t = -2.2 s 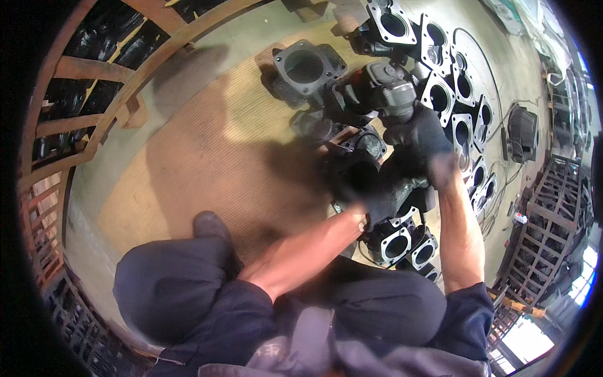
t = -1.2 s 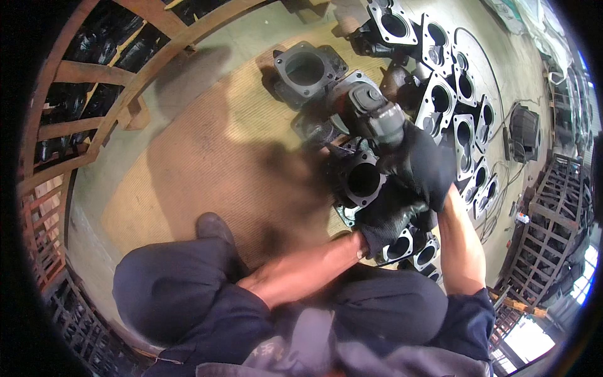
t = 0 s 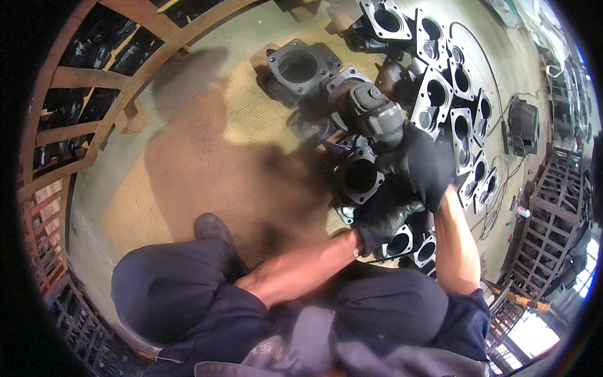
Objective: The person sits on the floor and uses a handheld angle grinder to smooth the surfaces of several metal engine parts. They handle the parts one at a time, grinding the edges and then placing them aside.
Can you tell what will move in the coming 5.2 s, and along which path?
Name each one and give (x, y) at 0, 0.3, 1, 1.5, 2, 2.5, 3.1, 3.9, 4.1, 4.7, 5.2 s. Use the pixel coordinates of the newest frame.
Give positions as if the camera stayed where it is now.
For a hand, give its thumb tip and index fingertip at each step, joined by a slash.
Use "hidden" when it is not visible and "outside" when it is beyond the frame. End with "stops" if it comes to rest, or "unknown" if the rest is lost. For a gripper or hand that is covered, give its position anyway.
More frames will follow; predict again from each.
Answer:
angle grinder: (388, 132) (407, 146) (414, 134) (413, 118) (411, 111) (392, 168) (404, 161) (400, 167) (386, 176) (411, 144) (426, 128)
left hand: (423, 203)/(427, 195) (430, 218)/(433, 212) (434, 206)/(435, 196) (436, 192)/(436, 178) (437, 180)/(437, 168) (416, 244)/(417, 249) (419, 230)/(422, 226) (423, 239)/(423, 236) (419, 244)/(421, 247) (427, 216)/(429, 210) (439, 207)/(442, 199)
right hand: (386, 159)/(391, 131) (391, 176)/(401, 149) (406, 161)/(410, 141) (404, 148)/(406, 127) (405, 142)/(405, 125) (383, 195)/(384, 174) (396, 187)/(398, 166) (395, 192)/(397, 167) (387, 199)/(387, 171) (404, 174)/(408, 146) (419, 163)/(424, 135)

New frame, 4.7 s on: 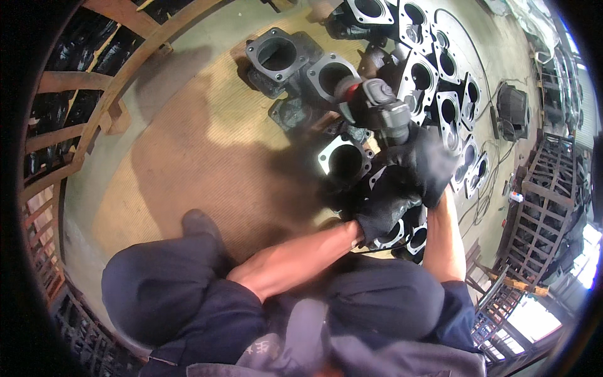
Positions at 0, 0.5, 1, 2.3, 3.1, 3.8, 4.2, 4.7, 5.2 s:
angle grinder: (395, 128) (410, 112) (383, 115) (327, 45) (317, 71) (333, 78) (329, 81) (342, 50) (355, 63)
left hand: (415, 201)/(417, 194) (427, 191)/(430, 183) (409, 188)/(414, 180) (388, 110)/(387, 99) (384, 129)/(380, 116) (388, 147)/(391, 132) (385, 145)/(386, 137) (403, 124)/(398, 105) (406, 137)/(404, 121)
right hand: (389, 158)/(392, 131) (404, 146)/(407, 119) (366, 141)/(370, 115) (331, 72)/(324, 58) (313, 98)/(312, 74) (323, 100)/(328, 81) (308, 111)/(316, 89) (330, 83)/(337, 62) (351, 104)/(355, 80)

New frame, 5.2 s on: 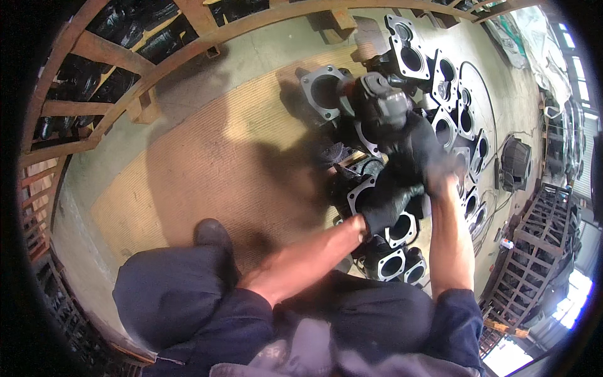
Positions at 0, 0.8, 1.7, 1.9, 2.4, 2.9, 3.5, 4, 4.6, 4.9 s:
angle grinder: (393, 115) (362, 161) (389, 142) (388, 139) (372, 145) (390, 154) (393, 128) (356, 138) (423, 153) (451, 169)
left hand: (425, 189)/(425, 174) (403, 229)/(408, 222) (420, 212)/(422, 210) (418, 215)/(417, 215) (408, 216)/(410, 212) (419, 228)/(421, 221) (416, 202)/(417, 189) (402, 205)/(406, 202) (403, 209)/(403, 201) (409, 225)/(408, 215)
right hand: (385, 153)/(390, 130) (360, 188)/(365, 156) (376, 173)/(379, 147) (377, 174)/(381, 150) (362, 174)/(370, 148) (374, 183)/(387, 157) (378, 152)/(381, 130) (356, 161)/(360, 132) (396, 158)/(403, 133) (427, 171)/(427, 150)

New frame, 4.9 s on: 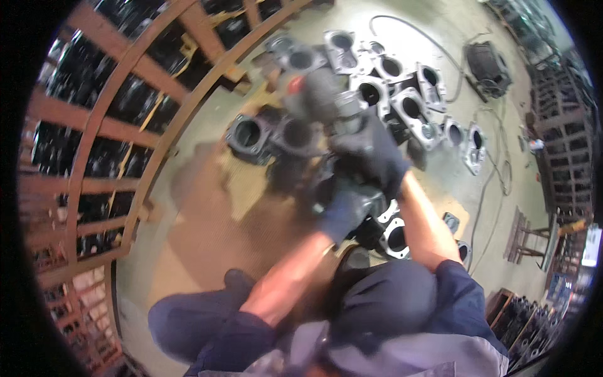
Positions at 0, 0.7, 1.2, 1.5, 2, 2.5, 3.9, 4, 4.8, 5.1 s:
angle grinder: (344, 123) (433, 121) (527, 270) (479, 291) (456, 294) (441, 305) (456, 311) stops
flanged metal casting: hidden hidden (452, 249) (452, 249) (452, 249) (452, 249) (451, 314) (451, 315) (458, 257) (458, 254)
left hand: (382, 192)/(378, 184) (433, 199)/(420, 172) (488, 321)/(495, 293) (441, 327)/(448, 291) (420, 323)/(411, 306) (440, 283)/(455, 266) (474, 306)/(457, 300) (474, 306)/(456, 300) (476, 224)/(463, 222) (454, 219)/(458, 209)
right hand: (332, 139)/(334, 121) (414, 145)/(415, 131) (499, 272)/(504, 267) (462, 299)/(473, 282) (444, 295)/(447, 287) (433, 302)/(434, 297) (446, 302)/(448, 294) (445, 301)/(446, 292) (442, 268)/(433, 266) (443, 268)/(435, 268)

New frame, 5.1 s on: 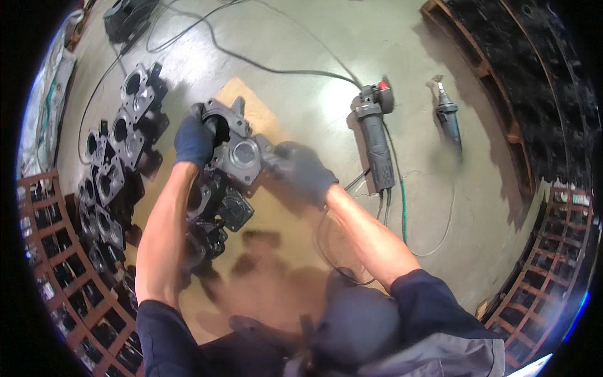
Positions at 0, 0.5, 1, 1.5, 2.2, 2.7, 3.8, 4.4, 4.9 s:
flanged metal casting: (231, 146) (232, 118) stops
flanged metal casting: (212, 203) (212, 203) (208, 195) (237, 208) (208, 209) (180, 188) (278, 199) (247, 198) (225, 184)
left hand: (214, 119)/(207, 107) (214, 95)/(207, 81) (212, 207)/(206, 203) (222, 192)/(211, 187) (208, 216)/(211, 208) (159, 195)/(176, 193) (253, 183)/(251, 185) (214, 177)/(221, 178) (191, 155)/(202, 149)
right hand: (267, 159)/(273, 162) (260, 131)/(265, 144) (265, 169)/(269, 175) (279, 196)/(264, 194) (193, 183)/(201, 165) (169, 156)/(188, 145) (297, 184)/(301, 167) (286, 187)/(289, 178) (264, 199)/(266, 206)

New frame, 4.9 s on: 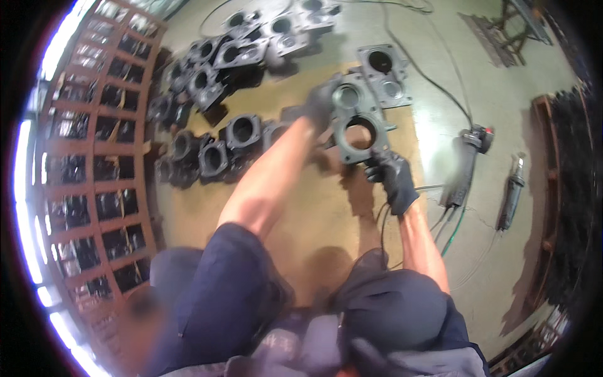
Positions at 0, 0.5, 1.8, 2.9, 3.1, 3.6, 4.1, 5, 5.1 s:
flanged metal casting: (277, 135) (290, 140) (304, 144) (296, 94) (284, 94) stops
flanged metal casting: (243, 133) (243, 133) (243, 133) (243, 133) (243, 133) (239, 160) (250, 164) (232, 220) (234, 232)
left hand: (339, 82)/(347, 86) (309, 157)/(301, 139) (311, 128)/(311, 111) (288, 73)/(279, 63) (273, 127)/(261, 108) (281, 155)/(276, 130) (271, 133)/(277, 127) (266, 233)/(264, 193) (268, 227)/(267, 192)
right hand: (375, 149)/(369, 157) (376, 160)/(373, 173) (314, 173)/(317, 164) (319, 182)/(319, 176) (323, 183)/(324, 178) (321, 189)/(326, 181) (307, 167)/(314, 156) (282, 210)/(286, 203) (283, 227)/(284, 220)

